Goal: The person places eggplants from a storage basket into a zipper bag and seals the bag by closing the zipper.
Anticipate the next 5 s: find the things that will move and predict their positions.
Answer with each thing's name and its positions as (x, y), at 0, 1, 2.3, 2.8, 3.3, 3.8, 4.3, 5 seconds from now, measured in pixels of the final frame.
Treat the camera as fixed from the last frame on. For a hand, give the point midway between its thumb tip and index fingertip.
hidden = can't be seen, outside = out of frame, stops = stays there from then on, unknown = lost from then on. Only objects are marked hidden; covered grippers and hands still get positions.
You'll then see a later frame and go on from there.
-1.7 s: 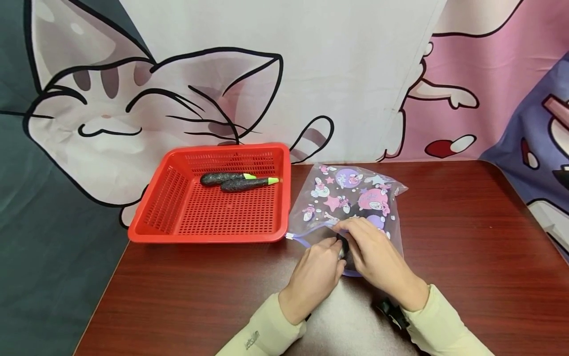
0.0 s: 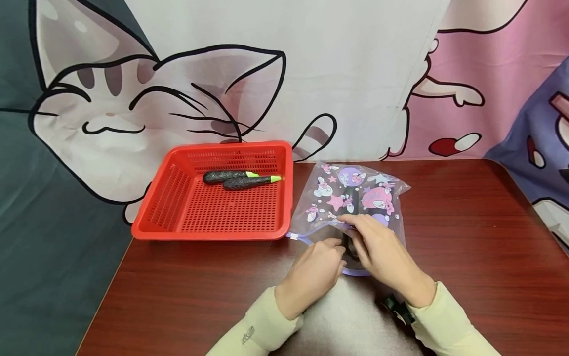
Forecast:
left hand: (343, 261) (277, 225) (239, 177) (233, 181) (233, 183) stops

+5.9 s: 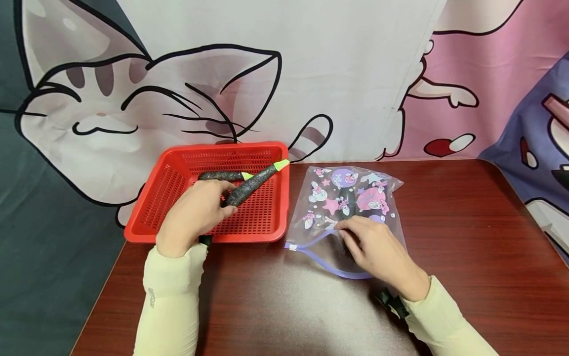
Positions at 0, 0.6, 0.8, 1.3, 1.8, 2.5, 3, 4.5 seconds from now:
dark eggplant with green stem: (253, 184) (270, 197) (277, 202) (293, 216) (301, 230) (308, 249) (312, 250) (326, 235)
left hand: (234, 200) (248, 217) (255, 223) (269, 233) (273, 247) (280, 260) (284, 265) (313, 258)
right hand: (339, 233) (337, 229) (338, 228) (340, 223) (343, 223) (343, 223) (341, 224) (338, 226)

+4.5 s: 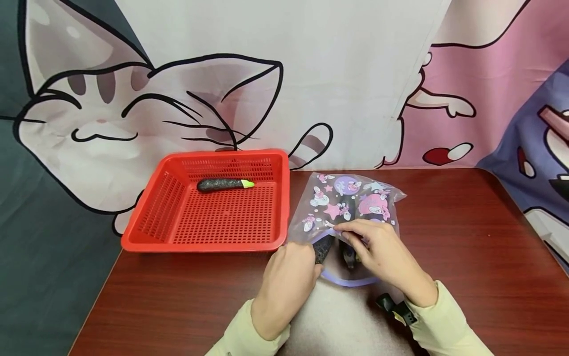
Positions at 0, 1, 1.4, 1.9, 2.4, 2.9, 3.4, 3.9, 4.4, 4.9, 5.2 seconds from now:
dark eggplant with green stem: (327, 242) (335, 229) (337, 226) (338, 223) (339, 223) (339, 227) stops
left hand: (314, 266) (316, 257) (322, 251) (330, 249) (335, 250) (334, 262) (327, 261) (303, 235) (279, 202) (258, 183) (246, 174)

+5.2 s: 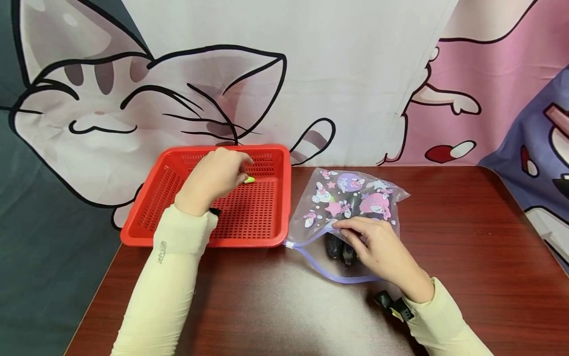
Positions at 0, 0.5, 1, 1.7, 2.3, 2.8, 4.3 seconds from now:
left hand: (247, 169) (236, 169) (222, 174) (211, 180) (207, 181) (205, 189) (210, 187)

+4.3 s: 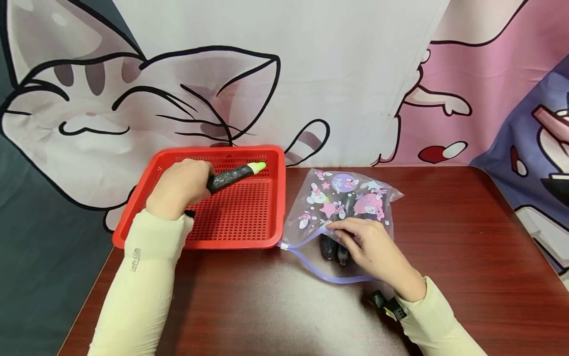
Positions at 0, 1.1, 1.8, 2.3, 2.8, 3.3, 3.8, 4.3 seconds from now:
dark eggplant with green stem: (230, 178) (238, 187) (249, 200) (266, 214) (287, 231) (297, 249) (308, 263) (313, 259)
left hand: (204, 188) (219, 202) (229, 215) (246, 229) (261, 244) (271, 258) (283, 272) (289, 281)

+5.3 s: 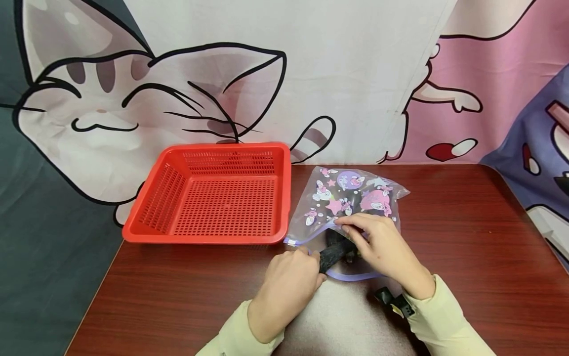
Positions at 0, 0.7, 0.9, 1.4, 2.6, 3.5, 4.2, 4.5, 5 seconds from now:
dark eggplant with green stem: (337, 251) (346, 243) (347, 241) (350, 236) (355, 228) (356, 225) hidden hidden hidden
left hand: (317, 271) (326, 263) (329, 260) (331, 250) (344, 245) (311, 246) (305, 242) stops
right hand: (340, 226) (339, 228) (339, 227) (339, 227) (339, 228) (346, 225) (356, 232) (359, 233) (312, 252)

